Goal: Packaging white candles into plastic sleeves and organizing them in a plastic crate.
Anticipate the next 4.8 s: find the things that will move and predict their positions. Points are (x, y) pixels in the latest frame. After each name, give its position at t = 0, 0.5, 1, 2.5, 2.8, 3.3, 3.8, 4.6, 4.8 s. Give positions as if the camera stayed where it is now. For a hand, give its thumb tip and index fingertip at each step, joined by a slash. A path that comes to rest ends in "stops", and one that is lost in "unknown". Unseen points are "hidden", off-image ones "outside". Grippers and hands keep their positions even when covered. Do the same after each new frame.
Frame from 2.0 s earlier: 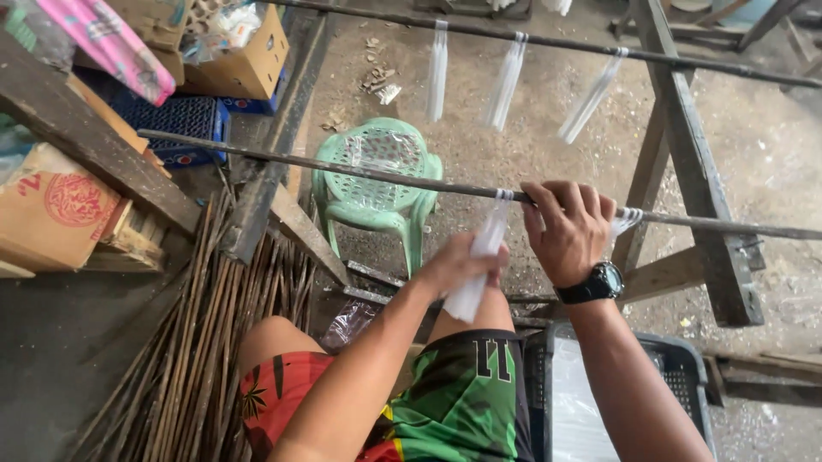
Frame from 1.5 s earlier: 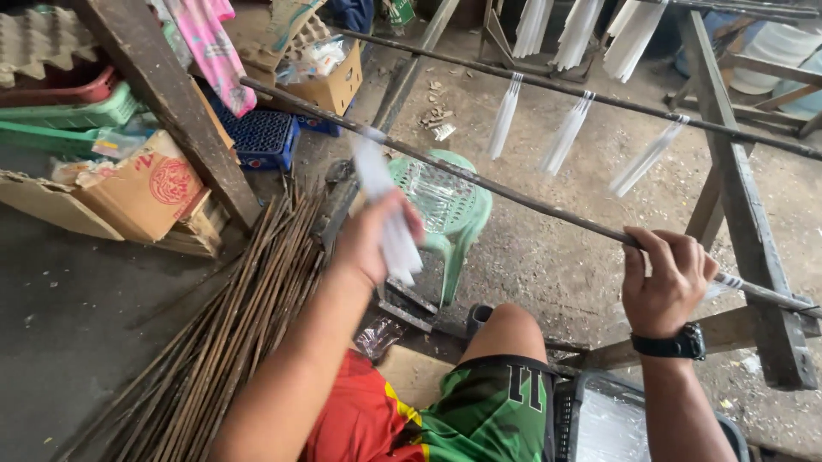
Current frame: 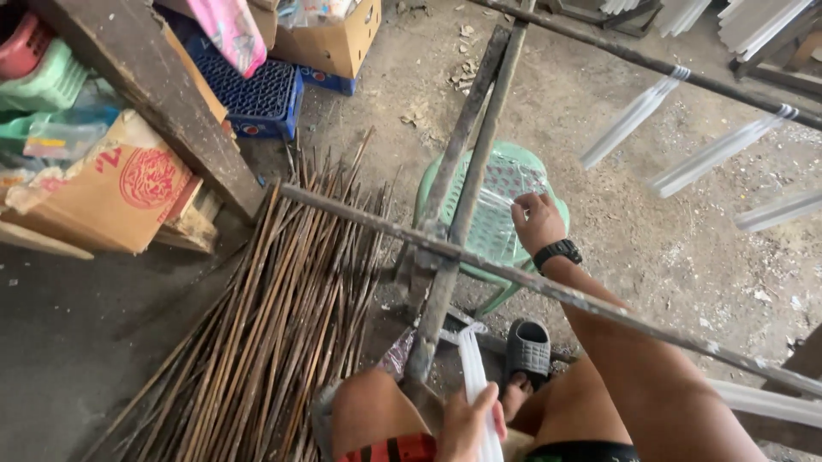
bunch of white candles: (478, 391) (477, 374) (483, 377) outside outside outside outside outside outside
clear plastic sleeve: (501, 201) (495, 195) (498, 180) outside outside outside outside (600, 457) (589, 454)
left hand: (495, 387)/(497, 423) (496, 379)/(495, 398) (501, 384)/(497, 393) outside outside outside outside outside outside
right hand: (516, 207)/(517, 204) (509, 197)/(509, 196) (508, 186)/(511, 179) outside outside outside outside outside outside

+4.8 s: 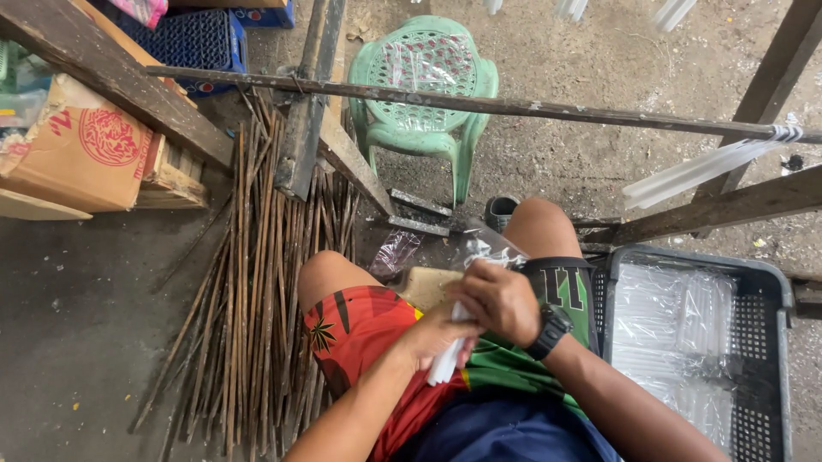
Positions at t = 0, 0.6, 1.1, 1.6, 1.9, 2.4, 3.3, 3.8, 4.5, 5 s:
bunch of white candles: (453, 340) (445, 294) (452, 268) (493, 278) (497, 274) (513, 280) (528, 276) (616, 316) (638, 434) (638, 409)
clear plastic sleeve: (488, 254) (456, 263) (461, 258) (504, 279) (509, 275) (519, 288) (541, 285) (622, 331) (642, 442) (641, 414)
left hand: (481, 330)/(478, 326) (431, 264)/(446, 276) (434, 277)/(445, 281) (483, 361)/(481, 312) (478, 332)/(474, 322) (482, 338)/(479, 324) (488, 334)/(489, 326) (491, 324)/(491, 306) (527, 338)/(521, 326) (513, 342)/(508, 331)
right hand: (455, 292)/(455, 290) (449, 273)/(449, 271) (495, 283)/(480, 283) (511, 271)/(488, 254) (511, 281)/(492, 259) (517, 280)/(513, 261) (560, 281)/(526, 258) (651, 337)/(619, 304) (666, 451)/(651, 450) (608, 432)/(643, 415)

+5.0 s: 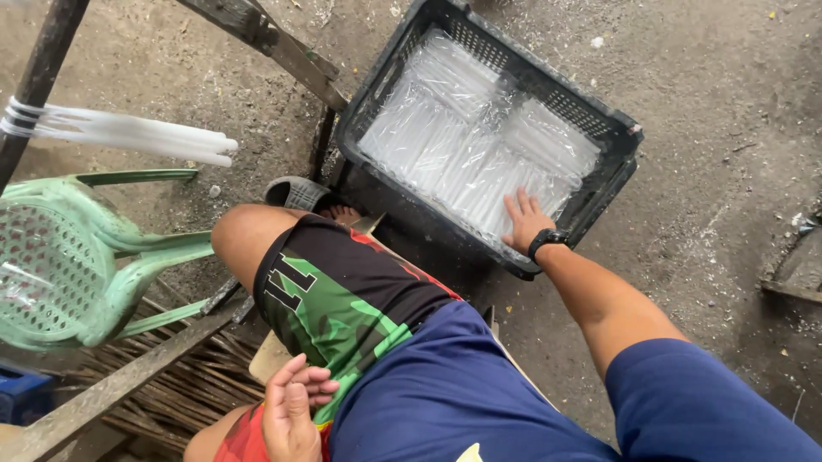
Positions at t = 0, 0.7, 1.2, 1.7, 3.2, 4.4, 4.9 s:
long dark wooden rod: (36, 83) (36, 83) (36, 83) (36, 83) (36, 83) outside outside
left hand: (291, 385)/(300, 360) (301, 381)/(309, 357) (300, 382)/(308, 357) (302, 381)/(309, 358) (286, 371)/(290, 349) outside outside
right hand: (504, 236)/(508, 195) (497, 229)/(503, 194) (482, 219)/(458, 196) (478, 218)/(457, 201) (291, 193)/(272, 165) unknown

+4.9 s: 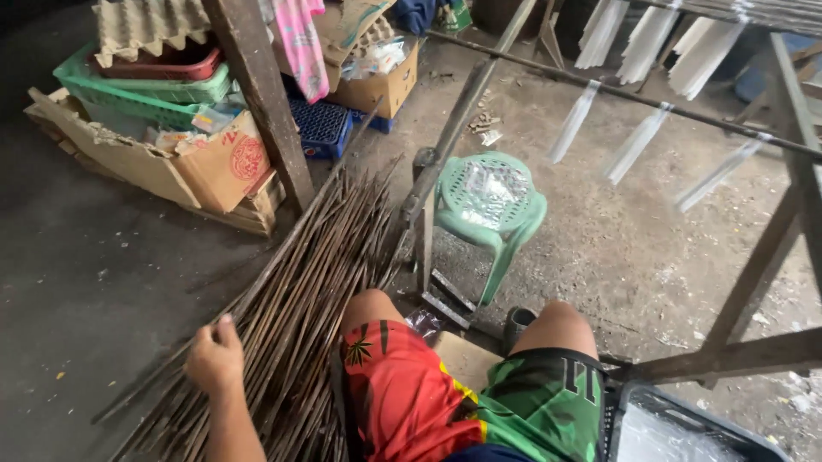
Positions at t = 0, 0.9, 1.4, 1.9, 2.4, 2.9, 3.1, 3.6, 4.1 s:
bunch of white candles: hidden (510, 327) (486, 306) (483, 301) (481, 290) (521, 313) (544, 334) (542, 340) (500, 332)
long dark wooden rod: (250, 295) (306, 300) stops
clear plastic sleeve: hidden (488, 206) (488, 206) (459, 189) (527, 241) (543, 336) (546, 377) (546, 384) (538, 363)
left hand: (224, 317)/(218, 329) (507, 334)/(505, 324) (498, 311)/(499, 311) (490, 307)/(493, 305) (500, 298)/(497, 309) (539, 346)/(529, 350) (548, 367)/(537, 363) (554, 378)/(546, 367) (526, 361)/(518, 354)

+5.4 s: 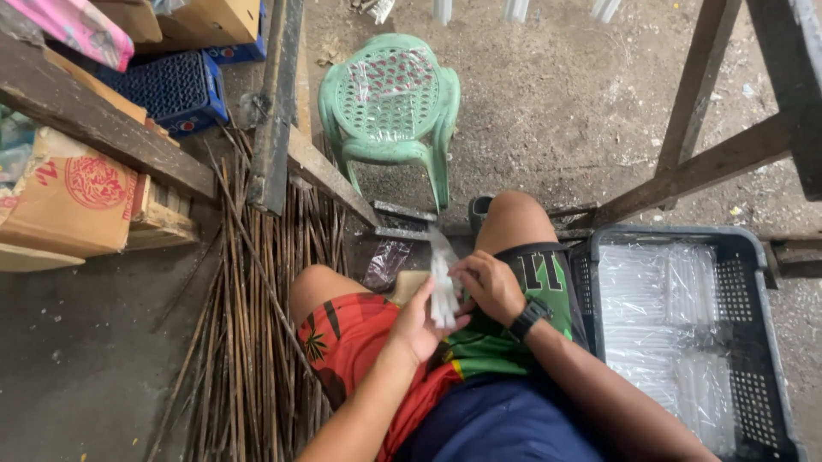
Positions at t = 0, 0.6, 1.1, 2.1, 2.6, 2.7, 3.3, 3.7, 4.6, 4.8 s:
bunch of white candles: (443, 295) (482, 297) (546, 290) (706, 387) (705, 425) stops
clear plastic sleeve: (443, 259) (484, 292) (548, 299) (704, 391) (709, 430) stops
left hand: (436, 278)/(449, 284) (454, 314)/(479, 302) (519, 365)/(520, 342) (628, 395)/(625, 351) (609, 368)/(602, 337) (605, 367)/(596, 337) (610, 374)/(601, 345) (605, 373)/(595, 343) (594, 357)/(587, 331) (624, 355)/(618, 328)
right hand: (458, 277)/(456, 275) (533, 276)/(497, 266) (573, 281)/(546, 249) (729, 390)/(709, 365) outside outside (621, 437)/(649, 430) (614, 433)/(649, 423) (623, 417)/(643, 392) (618, 392)/(649, 380)

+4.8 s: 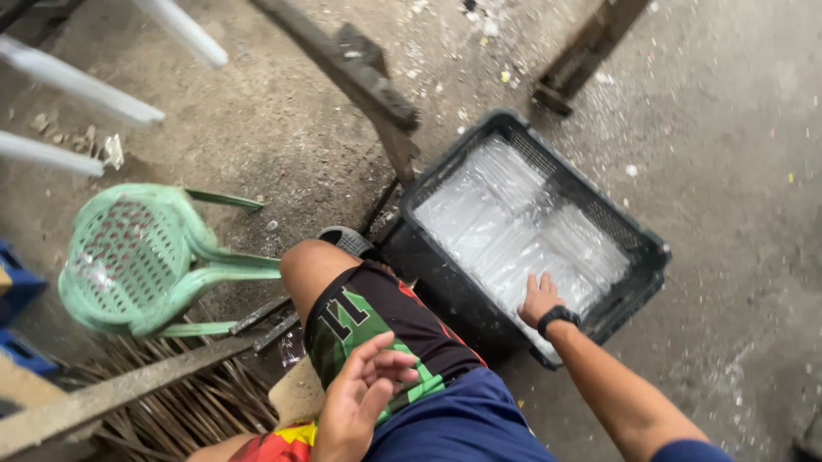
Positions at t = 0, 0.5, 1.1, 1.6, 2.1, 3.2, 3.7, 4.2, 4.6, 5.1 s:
bunch of white candles: (49, 154) (49, 154) (49, 154) (49, 154) (49, 154) (111, 196) (227, 304) (8, 416) outside (238, 407)
bunch of white candles: (84, 85) (84, 85) (84, 85) (84, 85) (84, 85) (165, 150) (221, 262) (178, 200) (240, 250) (130, 303)
bunch of white candles: (182, 31) (182, 31) (182, 31) (182, 31) (182, 31) (248, 50) (293, 145) (277, 125) (300, 136) (204, 230)
long dark wooden rod: outside outside outside outside outside outside (23, 324) outside (115, 225) (101, 257)
clear plastic sleeve: hidden hidden hidden hidden (158, 312) (156, 182) (204, 281) (171, 280) (222, 316) (216, 397)
left hand: (385, 386)/(392, 341) (406, 429)/(400, 429) (300, 366)/(293, 364) (306, 372)/(300, 367) (287, 372)/(286, 364) (198, 375)/(194, 362) (166, 329)/(175, 313) outside outside outside
right hand: (518, 309)/(532, 277) (333, 251)/(311, 217) (13, 161)/outside (200, 315)/(175, 301) (179, 309)/(180, 301) (105, 128)/(119, 134) (189, 243)/(196, 239) (145, 191)/(140, 198) (182, 210)/(182, 207) (212, 363)/(217, 360)

